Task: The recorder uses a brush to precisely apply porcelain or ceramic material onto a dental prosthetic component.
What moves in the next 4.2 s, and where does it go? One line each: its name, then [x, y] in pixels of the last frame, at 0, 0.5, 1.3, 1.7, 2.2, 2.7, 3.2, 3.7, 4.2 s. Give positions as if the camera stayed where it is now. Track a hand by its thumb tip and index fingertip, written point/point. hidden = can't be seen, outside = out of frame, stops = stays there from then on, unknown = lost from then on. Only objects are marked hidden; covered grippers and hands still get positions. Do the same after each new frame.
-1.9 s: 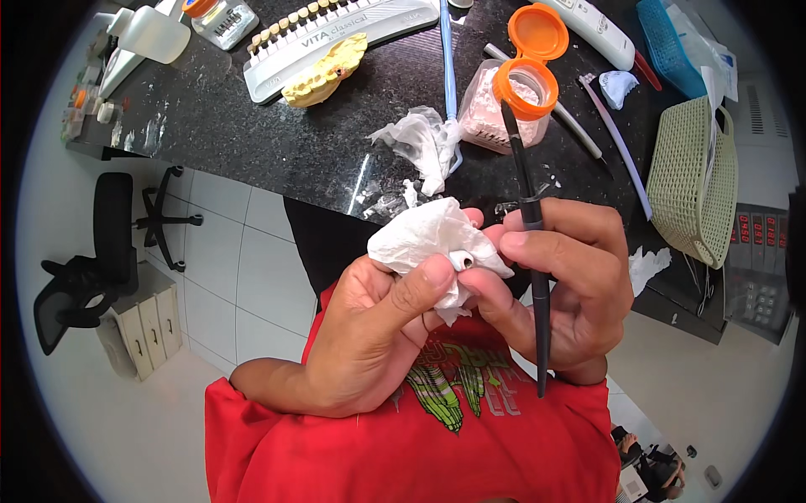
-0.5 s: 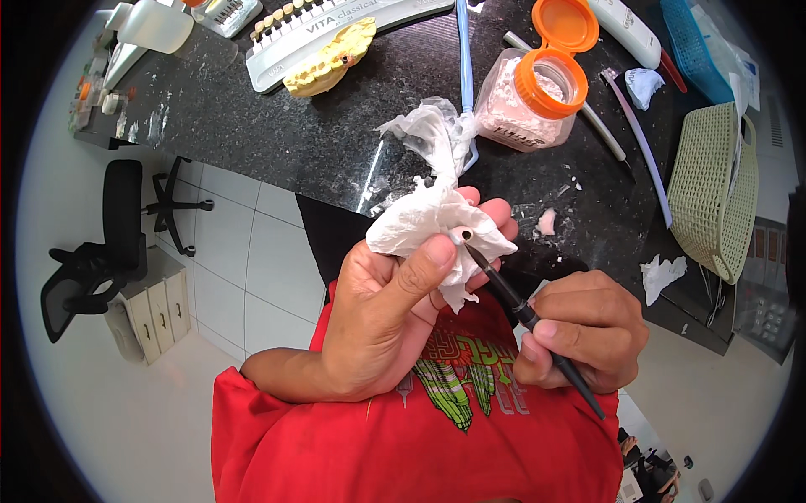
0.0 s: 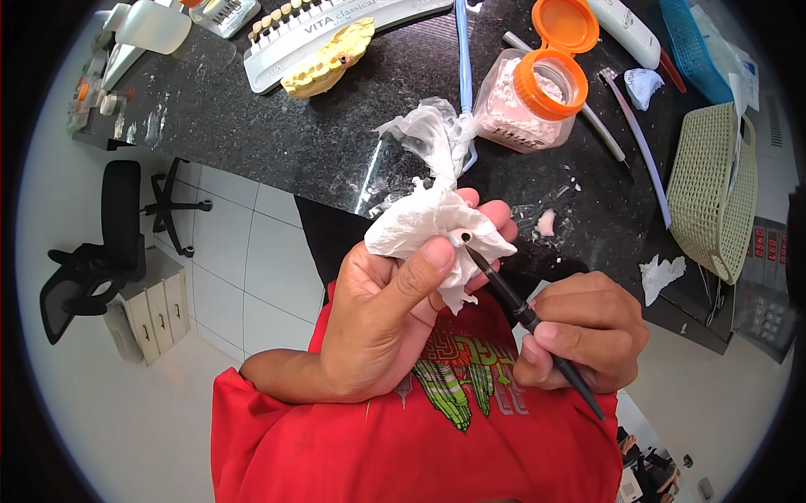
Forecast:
black brush: [534, 326] [531, 326] [576, 349] [639, 303] [633, 304] [628, 302] [581, 335] [571, 337] [569, 339]
white tissue: hidden [425, 224] [430, 226] [424, 234] [419, 239] [418, 239] [436, 259] [437, 265] [437, 267]
small dental crown: hidden [460, 239] [464, 240] [446, 249] [440, 252] [441, 253] [471, 269] [476, 271] [477, 273]
right hand: [512, 351]/[545, 327] [512, 353]/[544, 326] [544, 355]/[584, 334] [621, 290]/[640, 273] [605, 282]/[618, 271] [610, 290]/[625, 281] [567, 344]/[600, 327] [554, 346]/[579, 332] [551, 345]/[576, 333]

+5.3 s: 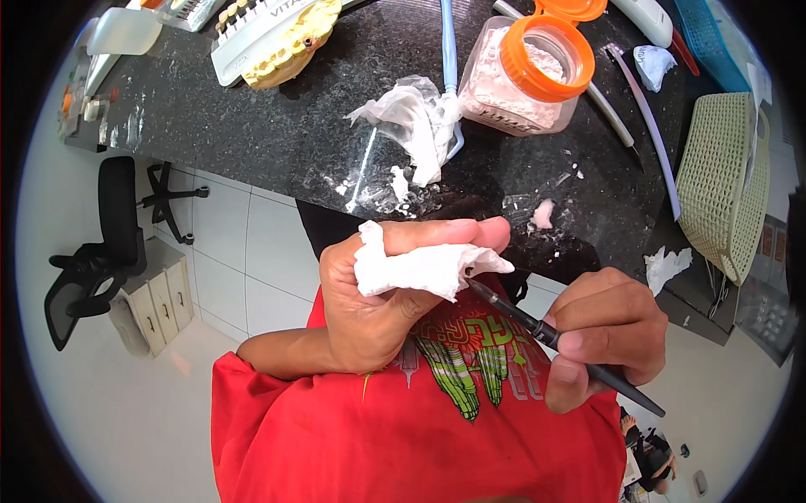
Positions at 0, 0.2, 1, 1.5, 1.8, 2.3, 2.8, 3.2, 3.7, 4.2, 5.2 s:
black brush: [563, 342] [564, 342] [573, 339] [530, 339] [528, 340] [528, 339] [626, 318] [625, 317] [612, 296] [624, 317] [603, 334]
white tissue: [422, 267] [422, 268] [418, 240] [409, 229] [409, 228] [410, 227] [408, 226] [421, 221] [454, 233] [459, 230] [447, 225]
small dental crown: [466, 272] [466, 273] [449, 259] [440, 248] [440, 249] [440, 250] [433, 250] [451, 234] [495, 250] [502, 251] [484, 242]
right hand: [544, 348]/[570, 339] [545, 349]/[573, 338] [553, 347]/[585, 337] [513, 357]/[545, 336] [511, 358]/[542, 339] [511, 358]/[541, 339] [604, 348]/[639, 325] [605, 312]/[631, 283] [544, 307]/[598, 252] [600, 288]/[628, 276] [572, 322]/[612, 313]

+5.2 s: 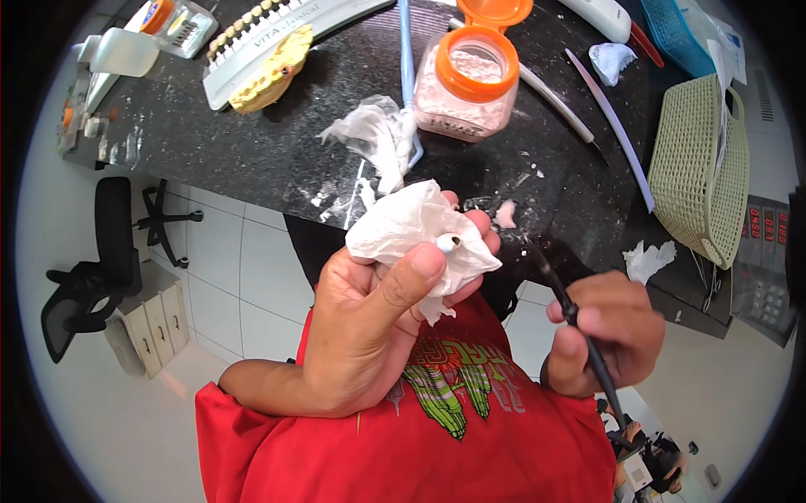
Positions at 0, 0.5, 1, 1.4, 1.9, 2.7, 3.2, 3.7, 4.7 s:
black brush: [578, 327] [502, 332] [493, 327] [491, 327] [537, 323] [594, 316] [590, 316] [589, 312] [536, 334]
white tissue: [413, 229] [411, 223] [409, 222] [410, 222] [410, 222] [400, 240] [390, 251] [390, 253] [396, 273]
small dental crown: [448, 243] [440, 233] [441, 231] [442, 232] [441, 233] [427, 252] [416, 263] [419, 266] [435, 278]
left hand: [429, 240]/[437, 194] [412, 237]/[432, 187] [413, 238]/[434, 185] [412, 238]/[433, 184] [416, 241]/[436, 185] [404, 261]/[421, 201] [397, 277]/[410, 213] [401, 280]/[415, 214] [420, 307]/[424, 229]
right hand: [546, 318]/[584, 304] [486, 337]/[521, 315] [469, 328]/[501, 314] [474, 332]/[502, 310] unknown

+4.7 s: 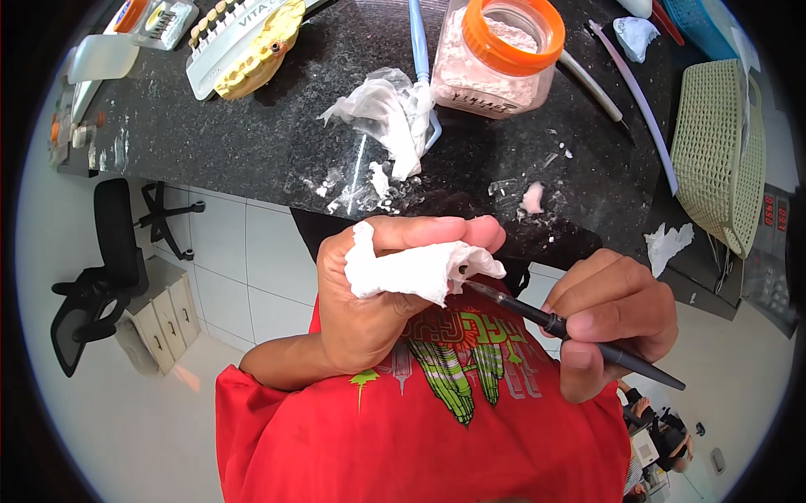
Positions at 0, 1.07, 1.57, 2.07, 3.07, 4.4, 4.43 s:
black brush: [567, 331] [566, 331] [565, 329] [564, 330] [518, 333] [643, 281] [642, 282]
white tissue: [414, 268] [416, 268] [416, 267] [416, 268] [396, 228] [373, 255] [377, 255]
small dental crown: [458, 272] [460, 272] [461, 271] [460, 271] [428, 248] [409, 260] [414, 260]
left hand: [443, 305]/[443, 217] [448, 294]/[452, 225] [450, 294]/[454, 225] [448, 296]/[455, 224] [395, 256]/[424, 181] [392, 286]/[395, 205] [394, 285]/[397, 205]
right hand: [551, 341]/[582, 316] [548, 337]/[579, 315] [544, 339]/[572, 317] [546, 337]/[574, 315] [499, 360]/[533, 331] [617, 267]/[637, 246] [613, 263]/[634, 245]

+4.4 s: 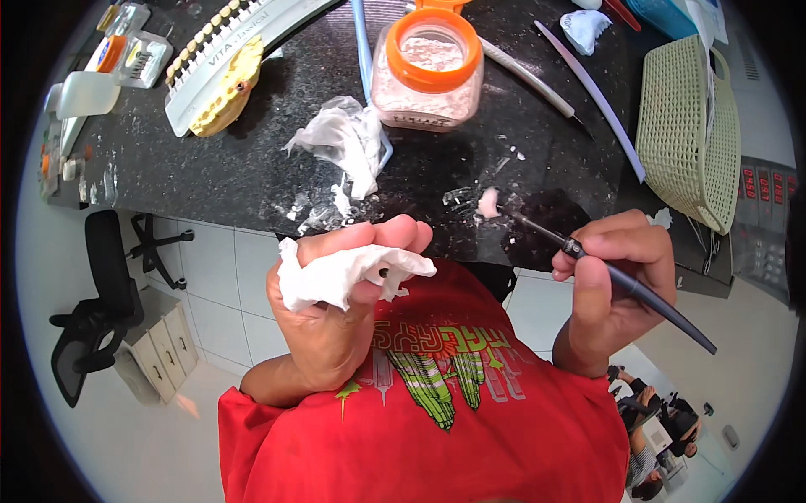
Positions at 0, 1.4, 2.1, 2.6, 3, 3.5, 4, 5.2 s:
black brush: [613, 273] [607, 286] [533, 326] [530, 325] [530, 324] [532, 325] [550, 323] [595, 275]
white tissue: [345, 270] [358, 271] [362, 278] [364, 280] [365, 280] [365, 282] [358, 273] [356, 266]
small dental crown: [379, 273] [400, 270] [408, 271] [411, 273] [412, 274] [413, 276] [401, 272] [385, 278]
left hand: [362, 297]/[361, 223] [392, 287]/[378, 225] [396, 289]/[389, 230] [402, 289]/[390, 234] [402, 305]/[388, 227] [403, 306]/[389, 230] [391, 291]/[387, 229] [342, 307]/[333, 219]
right hand: [582, 258]/[601, 237] [580, 294]/[607, 266] [525, 347]/[544, 311] [522, 346]/[540, 310] [513, 341]/[533, 314] [521, 343]/[537, 311] [550, 351]/[567, 321] [570, 259]/[590, 249]

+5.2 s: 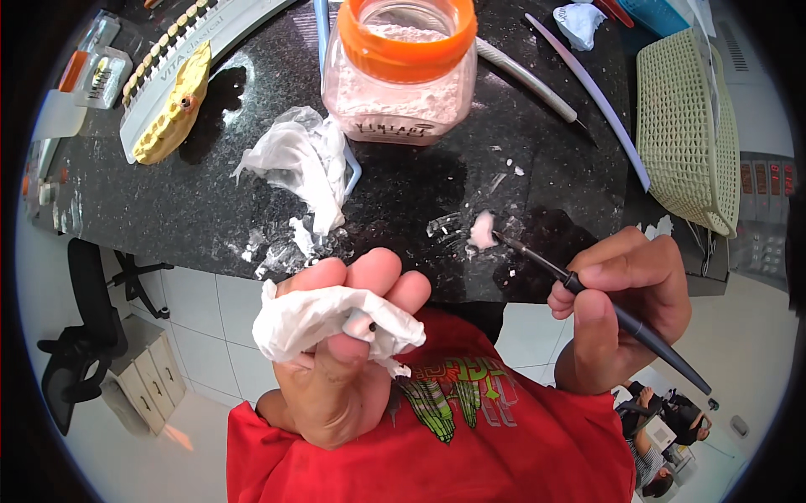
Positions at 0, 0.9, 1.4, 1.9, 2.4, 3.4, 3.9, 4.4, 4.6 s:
black brush: [604, 303] [588, 372] [510, 384] [505, 384] [506, 383] [507, 383] [508, 382] [500, 381] [509, 381]
white tissue: [327, 313] [337, 299] [335, 295] [337, 297] hidden hidden hidden hidden hidden
small dental crown: [361, 326] [378, 314] [373, 309] [376, 311] hidden hidden hidden hidden hidden
left hand: [313, 363]/[299, 257] [346, 348]/[348, 240] [340, 342]/[338, 232] [343, 346]/[343, 239] unknown
right hand: [575, 287]/[597, 273] [559, 398]/[606, 381] [496, 390]/[525, 383] [487, 397]/[519, 383] [488, 395]/[519, 381] [487, 393]/[516, 384] [491, 388]/[520, 381] stops

